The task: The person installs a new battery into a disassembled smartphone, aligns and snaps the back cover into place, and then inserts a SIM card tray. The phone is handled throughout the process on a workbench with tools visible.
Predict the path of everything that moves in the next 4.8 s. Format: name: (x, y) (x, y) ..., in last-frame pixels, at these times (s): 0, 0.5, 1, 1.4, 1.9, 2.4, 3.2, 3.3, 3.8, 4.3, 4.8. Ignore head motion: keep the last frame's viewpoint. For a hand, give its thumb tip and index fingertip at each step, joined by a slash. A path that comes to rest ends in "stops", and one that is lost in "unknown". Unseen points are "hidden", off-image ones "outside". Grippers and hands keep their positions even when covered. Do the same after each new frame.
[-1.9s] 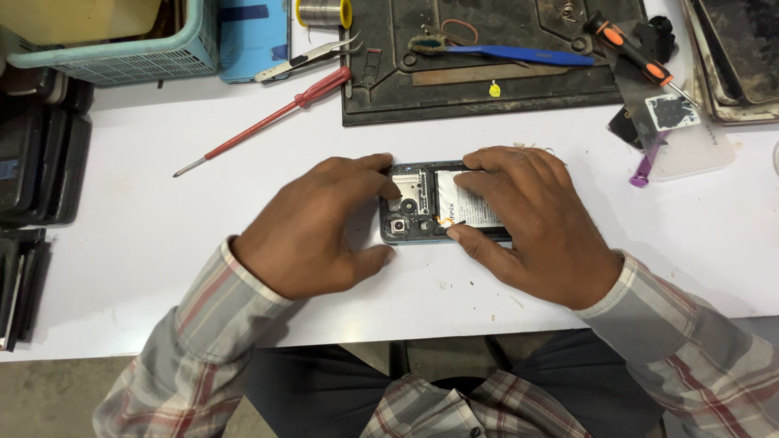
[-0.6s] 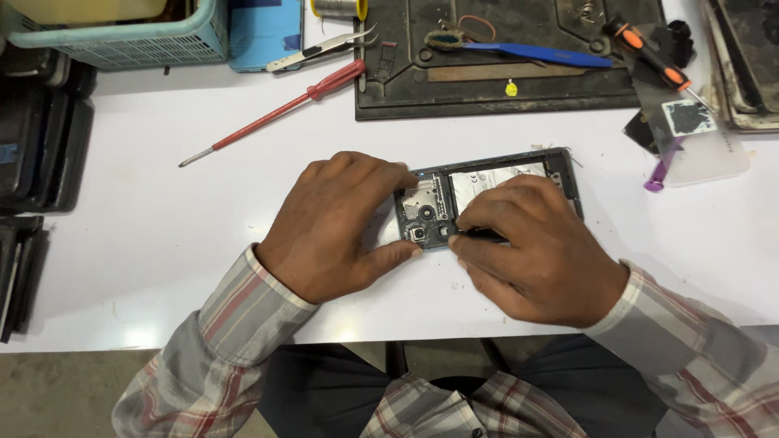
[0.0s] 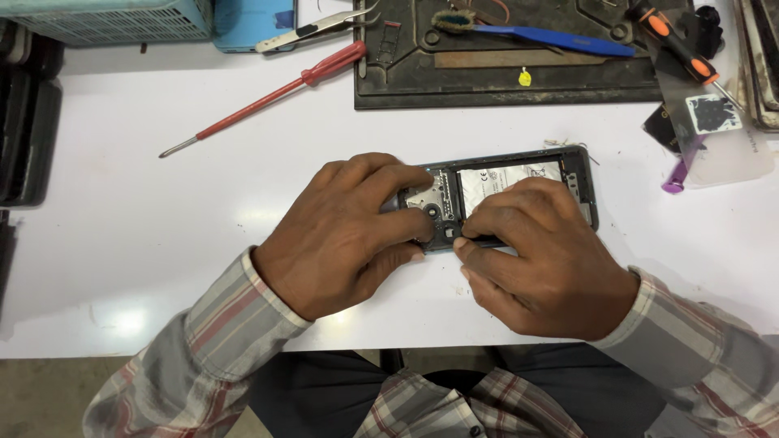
blue smartphone with exposed battery: (497, 198) (501, 199) (501, 200) (499, 200) (499, 199) (493, 202) (480, 201) (481, 201) (486, 200) (481, 207) (467, 211)
left hand: (418, 261)/(424, 234) (420, 267)/(426, 238) (417, 264)/(423, 237) (417, 263)/(421, 239) (417, 260)/(420, 201) (417, 263)/(414, 203) (407, 260)/(399, 172) (407, 257)/(399, 172) (411, 259)/(404, 174) (410, 260)/(404, 186) (410, 259)/(406, 198)
right hand: (471, 278)/(461, 253) (470, 281)/(465, 258) (469, 281)/(463, 255) (468, 284)/(462, 258) (468, 283)/(462, 254) (456, 268)/(444, 244) (417, 250)/(420, 237) (417, 250)/(423, 236) (425, 247)/(421, 238) (448, 266)/(432, 177) (453, 266)/(428, 170)

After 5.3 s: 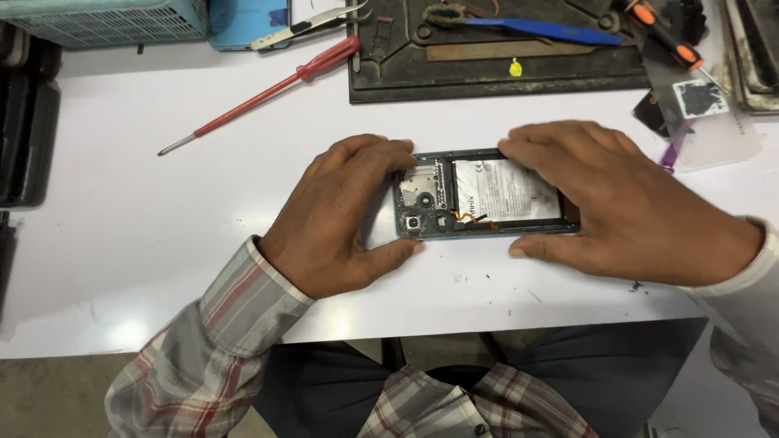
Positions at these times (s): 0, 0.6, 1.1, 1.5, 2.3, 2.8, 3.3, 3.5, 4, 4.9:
blue smartphone with exposed battery: (487, 193) (500, 194) (496, 182) (502, 173) (500, 128) (488, 133) (495, 143) (500, 138) (526, 153) (493, 139)
left hand: (408, 252)/(408, 163) (418, 227)/(410, 166) (440, 205)/(419, 185) (478, 191)/(460, 160) (490, 191)/(511, 171) (444, 183)/(460, 78) (457, 185)/(465, 102) (458, 168)/(447, 124) (528, 168)/(517, 133) (549, 140)/(556, 124)
right hand: (516, 258)/(506, 145) (533, 235)/(532, 169) (541, 205)/(555, 164) (523, 184)/(537, 154) (520, 199)/(521, 182) (516, 189)/(545, 112) (526, 186)/(544, 131) (548, 167)/(551, 134) (553, 167)/(563, 130) (557, 137)/(572, 117)

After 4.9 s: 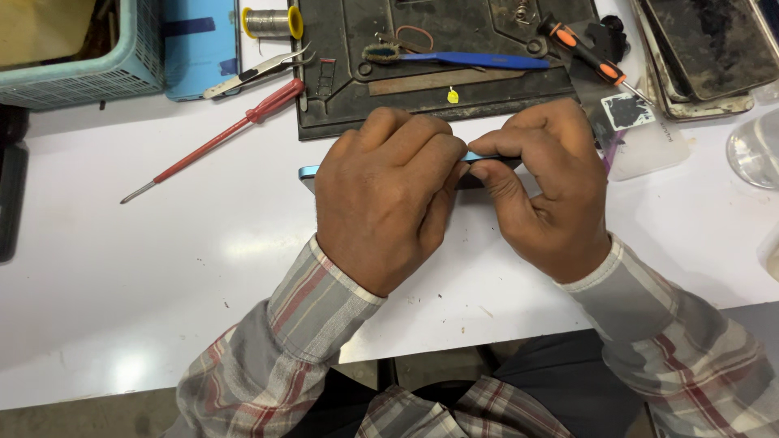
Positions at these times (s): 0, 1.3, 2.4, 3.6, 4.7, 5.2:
blue smartphone with exposed battery: (410, 170) (391, 179) (492, 205) (447, 222) (479, 207) (420, 218)
left hand: (458, 169)/(458, 155) (471, 168)/(471, 155) (449, 232)/(446, 182) (444, 222)/(426, 209) (424, 231)/(397, 220) (348, 223)/(338, 208)
right hand: (472, 163)/(483, 144) (479, 171)/(488, 144) (512, 238)/(531, 168) (455, 231)/(468, 191) (512, 215)/(541, 169) (459, 220)/(478, 157)

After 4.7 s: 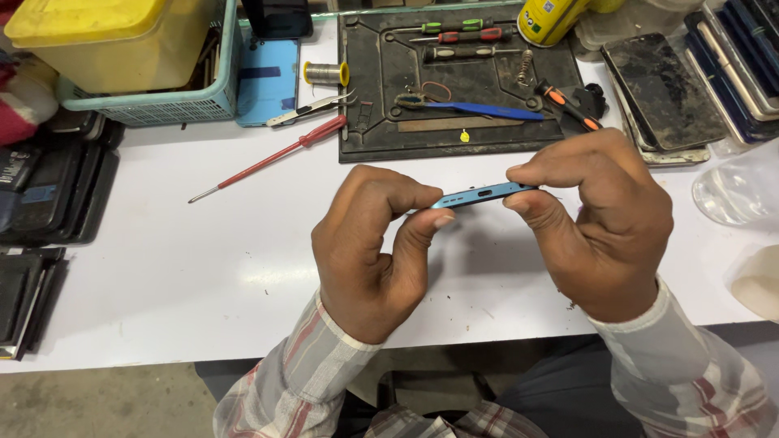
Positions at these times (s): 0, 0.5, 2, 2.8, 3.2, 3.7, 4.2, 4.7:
blue smartphone with exposed battery: (483, 195) (441, 205) (431, 211) (453, 216) (446, 210) (443, 213) (425, 218) (421, 218)
left hand: (446, 207)/(427, 200) (391, 205)/(383, 196) (422, 210)/(417, 207) (431, 224)/(430, 208) (438, 214)/(432, 205) (436, 218)/(432, 206) (484, 217)/(484, 204) (480, 218)/(483, 205)
right hand: (506, 203)/(525, 173) (469, 206)/(484, 165) (439, 213)/(442, 201) (472, 222)/(476, 196) (450, 217)/(456, 196) (463, 222)/(468, 192) (498, 214)/(503, 195) (497, 225)/(502, 203)

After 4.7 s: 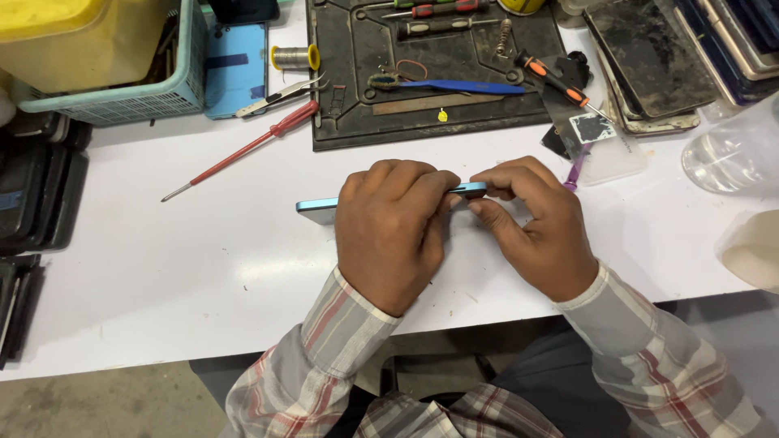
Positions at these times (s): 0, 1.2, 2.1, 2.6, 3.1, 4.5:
blue smartphone with exposed battery: (392, 202) (394, 239) (305, 141) (294, 140) (306, 143) (342, 172)
SIM card tray: (337, 101) (337, 101) (337, 101) (337, 101) hidden (423, 110)
left hand: (451, 198)/(452, 184) (404, 292)/(407, 160) (312, 100)/(317, 98) (252, 76)/(315, 120) (264, 76)/(330, 105) (348, 149)/(354, 125)
right hand: (473, 204)/(477, 181) (491, 209)/(469, 193) (423, 164)/(414, 144) (363, 116)/(360, 103) (334, 109)/(338, 80) (446, 121)/(442, 90)

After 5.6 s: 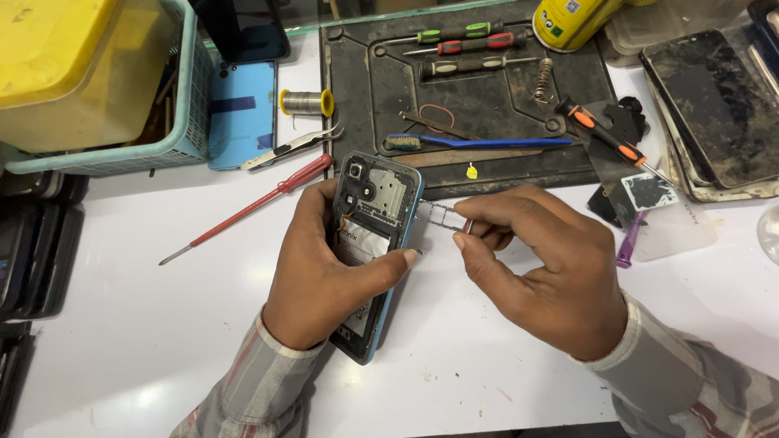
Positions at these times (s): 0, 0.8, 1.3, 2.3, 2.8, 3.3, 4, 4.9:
blue smartphone with exposed battery: (370, 255) (379, 271) (387, 273) (387, 282) (390, 284) (390, 280) (391, 281) (396, 275)
left hand: (407, 259)/(361, 192) (414, 273)/(382, 206) (420, 279)/(388, 210) (419, 288)/(401, 216) (419, 288)/(410, 217) (419, 286)/(407, 216) (421, 289)/(409, 218) (407, 242)/(396, 208)
right hand: (462, 241)/(465, 205) (455, 242)/(447, 222) (452, 240)/(442, 238) (450, 242)/(441, 253) (450, 245)/(443, 254) (447, 251)/(441, 255) (450, 250)/(447, 263) (447, 236)/(438, 256)

